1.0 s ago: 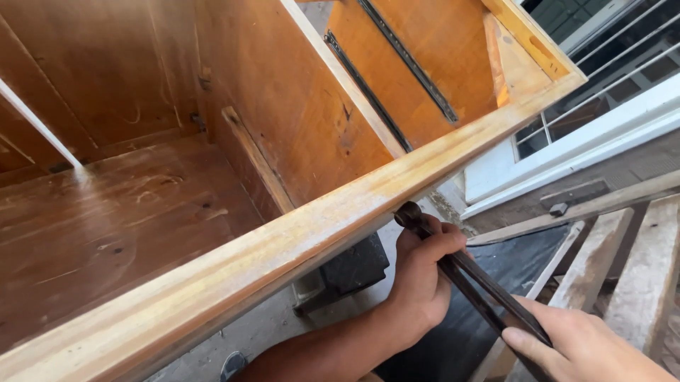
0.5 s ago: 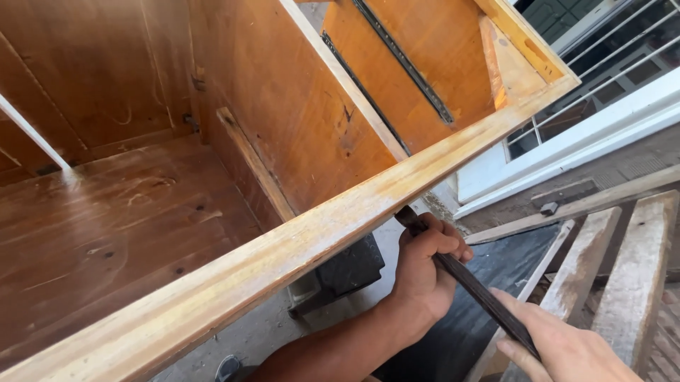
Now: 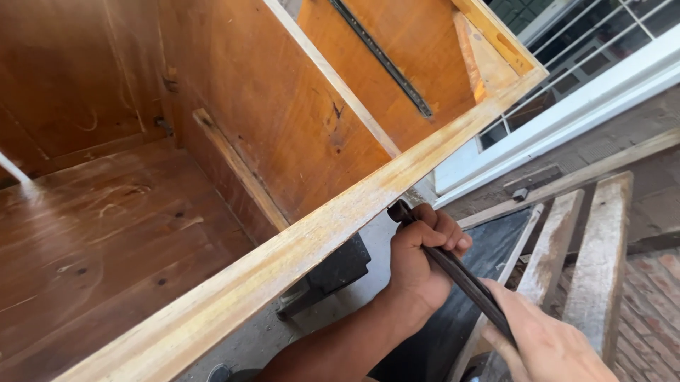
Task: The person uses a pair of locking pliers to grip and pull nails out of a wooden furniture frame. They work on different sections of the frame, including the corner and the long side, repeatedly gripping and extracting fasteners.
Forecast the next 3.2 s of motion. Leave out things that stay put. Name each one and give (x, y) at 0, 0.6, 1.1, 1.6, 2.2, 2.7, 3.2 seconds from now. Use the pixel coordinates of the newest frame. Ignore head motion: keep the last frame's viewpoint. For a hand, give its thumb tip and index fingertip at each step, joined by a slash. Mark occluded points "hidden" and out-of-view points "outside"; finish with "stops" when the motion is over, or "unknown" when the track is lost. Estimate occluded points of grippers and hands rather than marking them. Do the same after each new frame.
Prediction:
dark metal pincer pliers: (460, 276) (450, 271) (459, 268) (437, 286) (440, 283) (448, 306) (448, 303)
left hand: (443, 240)/(419, 239) (441, 236)/(417, 233) (445, 232)/(423, 235) (429, 251)/(412, 254) (428, 243)/(406, 242) (428, 248)/(403, 247) (432, 247)/(407, 247)
right hand: (480, 333)/(472, 282) (468, 326)/(476, 270) (483, 317)/(481, 268) (456, 338)/(452, 287) (454, 332)/(457, 294) outside/(462, 378) outside/(478, 379)

